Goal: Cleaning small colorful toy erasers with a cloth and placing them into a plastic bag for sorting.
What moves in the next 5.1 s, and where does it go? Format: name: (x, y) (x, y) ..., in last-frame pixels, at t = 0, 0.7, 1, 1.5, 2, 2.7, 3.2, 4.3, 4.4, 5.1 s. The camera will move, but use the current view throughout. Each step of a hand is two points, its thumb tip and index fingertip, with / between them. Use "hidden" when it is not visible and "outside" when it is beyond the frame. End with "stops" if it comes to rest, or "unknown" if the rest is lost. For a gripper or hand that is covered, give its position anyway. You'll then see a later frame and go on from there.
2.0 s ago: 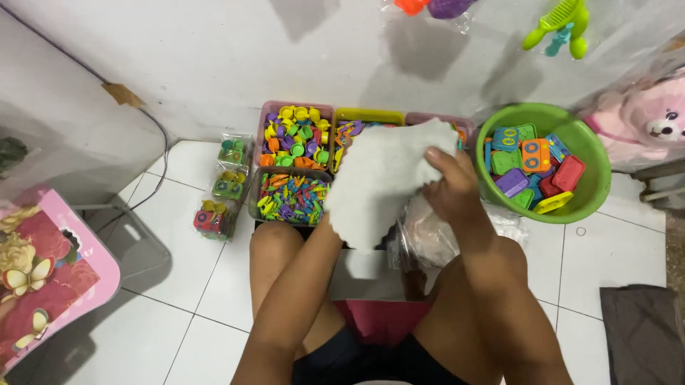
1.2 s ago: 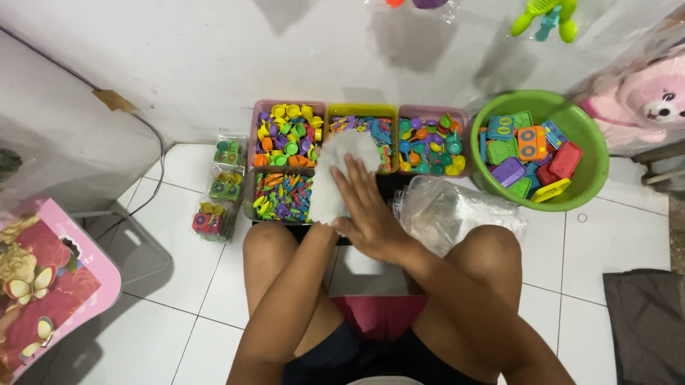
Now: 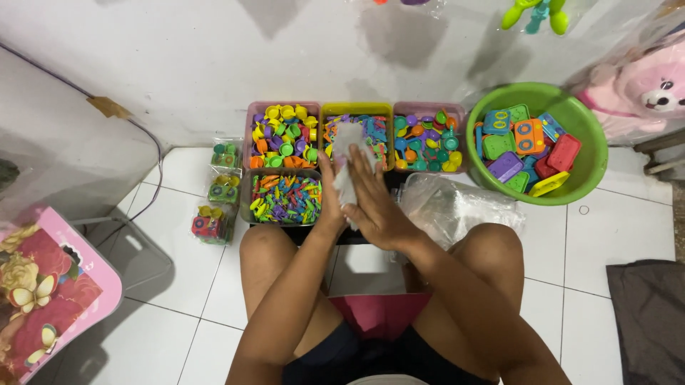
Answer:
white and purple cloth: (349, 166) (341, 160) (340, 148) (348, 142) (343, 151) (384, 138) (389, 153) (376, 153) (380, 151) (387, 157)
yellow toy stove: hidden hidden hidden hidden hidden (377, 167) (368, 161) hidden hidden (378, 146)
left hand: (319, 151)/(343, 134) (318, 147)/(356, 139) (311, 138)/(350, 130) (317, 125)/(354, 124) (330, 136)/(361, 130) (398, 166)/(366, 122) (362, 153)/(368, 142) (368, 170)/(374, 153) (358, 147)/(384, 148) (381, 160)/(375, 126)
right hand: (344, 205)/(344, 159) (348, 181)/(339, 145) (342, 167)/(339, 137) (356, 156)/(349, 127) (354, 169)/(349, 136) (383, 147)/(382, 138) (392, 149)/(389, 141) (366, 174)/(380, 136) (360, 182)/(371, 141) (382, 173)/(381, 146)

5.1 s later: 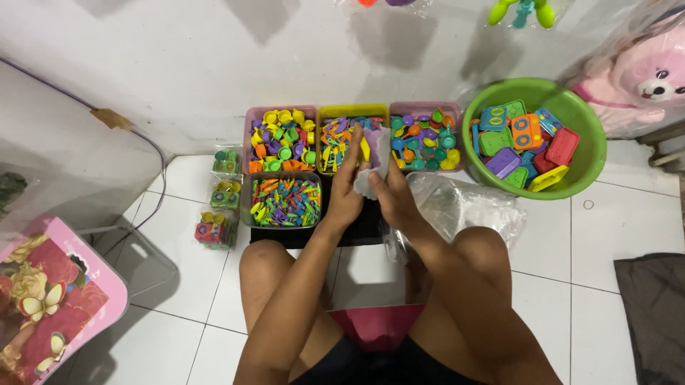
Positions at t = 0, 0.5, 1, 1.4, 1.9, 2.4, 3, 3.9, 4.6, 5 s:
white and purple cloth: (375, 160) (380, 159) (361, 168) (350, 180) (345, 183) (344, 181) (340, 177) (348, 186) (366, 178) (395, 165)
yellow toy stove: (365, 150) (360, 147) (338, 164) (329, 166) (322, 173) (319, 172) (311, 168) hidden (331, 173) hidden
left hand: (369, 164)/(361, 130) (362, 159)/(357, 129) (327, 142)/(333, 131) (300, 145)/(331, 145) (298, 155)/(324, 147) (297, 155)/(322, 148) (286, 153)/(310, 147) (310, 144)/(345, 144) (308, 149)/(315, 140) (351, 158)/(350, 139)
right hand: (370, 176)/(369, 150) (375, 169)/(361, 181) (355, 182)/(347, 176) (346, 197)/(339, 199) (348, 195)/(340, 194) (347, 191)/(340, 200) (333, 206)/(331, 190) (346, 196)/(337, 177) (371, 177)/(365, 195) (391, 166)/(388, 175)

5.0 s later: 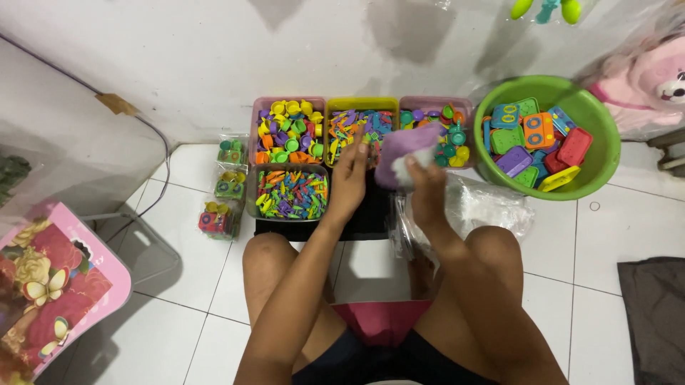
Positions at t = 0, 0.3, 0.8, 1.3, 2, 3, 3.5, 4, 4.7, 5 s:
white and purple cloth: (407, 155) (387, 158) (377, 165) (374, 165) (357, 175) (348, 174) (359, 166) (358, 166) (349, 166) (348, 171)
yellow toy stove: hidden hidden hidden (355, 160) (334, 152) (330, 154) (348, 165) (349, 171) (330, 157) (329, 157)
left hand: (362, 147)/(361, 127) (364, 150)/(370, 128) (362, 153)/(354, 127) (333, 144)/(352, 144) (323, 143)/(332, 142) (306, 144)/(318, 137) (335, 132)/(343, 132) (324, 141)/(348, 133) (292, 137)/(334, 138) (293, 142)/(329, 136)
right hand: (403, 157)/(398, 165) (390, 167)/(380, 174) (377, 173)/(376, 159) (375, 178)/(363, 181) (358, 186)/(349, 166) (344, 204)/(341, 179) (357, 184)/(353, 160) (358, 180)/(352, 158) (348, 197)/(344, 175) (347, 199)/(342, 177)

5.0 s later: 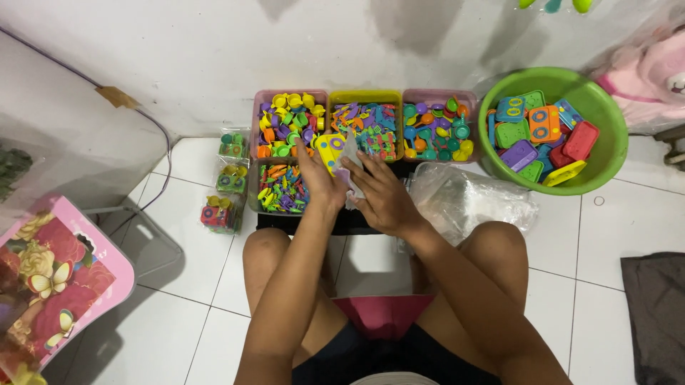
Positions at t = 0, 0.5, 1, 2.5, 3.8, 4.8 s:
white and purple cloth: (350, 166) (373, 151) (373, 154) (353, 173) (372, 156) (366, 164)
yellow toy stove: (331, 152) (361, 158) (358, 158) (330, 156) (353, 157) (355, 160)
left hand: (294, 136)/(331, 131) (344, 142)/(365, 133) (349, 146)/(363, 130) (298, 145)/(326, 134) (334, 147)/(356, 135) (339, 147)/(364, 138)
right hand: (348, 194)/(344, 172) (370, 164)/(368, 145) (369, 169)/(366, 149) (354, 183)/(347, 169) (371, 166)/(364, 145) (371, 170)/(365, 141)

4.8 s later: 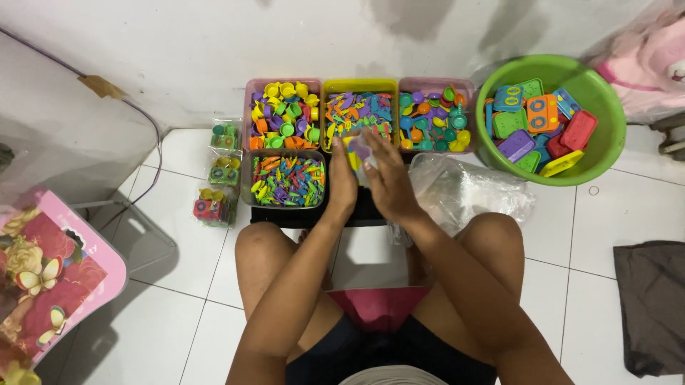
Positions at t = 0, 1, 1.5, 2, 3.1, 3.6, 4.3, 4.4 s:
white and purple cloth: (363, 156) (346, 175) (357, 158) (362, 143) (345, 172) (355, 157) (363, 147) (361, 146)
yellow toy stove: (352, 152) (331, 146) (339, 146) (348, 149) (328, 145) (341, 146) (348, 153) (348, 153)
left hand: (335, 139)/(361, 129) (297, 139)/(327, 131) (312, 141)/(337, 128) (329, 135)/(356, 129) (290, 134)/(321, 127) (317, 136)/(340, 128) (324, 141)/(349, 132) (327, 142)/(350, 137)
right hand: (369, 162)/(362, 133) (347, 183)/(340, 170) (356, 169)/(353, 154) (361, 158)/(357, 136) (347, 184)/(341, 170) (354, 170)/(347, 150) (365, 157)/(362, 133) (361, 158)/(355, 133)

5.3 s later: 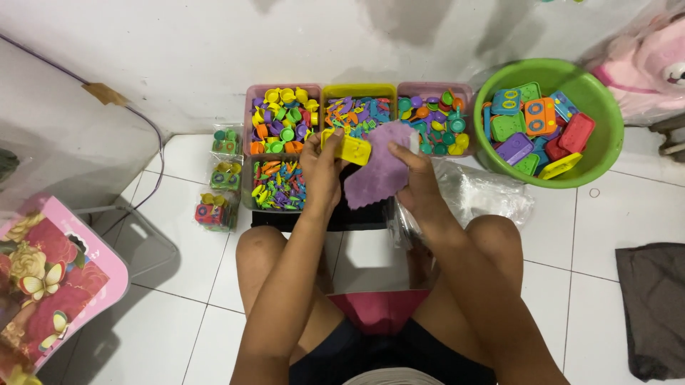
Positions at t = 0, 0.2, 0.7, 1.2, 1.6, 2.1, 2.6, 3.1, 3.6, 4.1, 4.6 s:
white and purple cloth: (382, 164) (397, 151) (364, 145) (375, 144) (368, 147) (373, 141) (384, 147) (366, 149) (381, 142) (362, 158) (364, 162)
yellow toy stove: (347, 147) (356, 147) (353, 157) (361, 160) (355, 161) (359, 160) (359, 148) (350, 152) (350, 147) (348, 149) (355, 147)
left hand: (339, 129)/(331, 132) (335, 137)/(335, 146) (346, 143)/(347, 131) (352, 160)/(355, 136) (344, 147)/(353, 124) (351, 148)/(363, 132) (340, 134)/(363, 133) (329, 134)/(354, 148) (325, 134)/(338, 127) (323, 127)/(340, 126) (335, 137)/(351, 135)
right hand: (390, 146)/(391, 138) (408, 131)/(411, 135) (360, 164)/(349, 155) (369, 157)/(361, 136) (368, 162)/(362, 147) (369, 157)/(358, 151) (391, 135)/(386, 147) (364, 162)/(358, 162) (382, 154)/(372, 148) (364, 172)/(359, 139) (369, 170)/(355, 143)

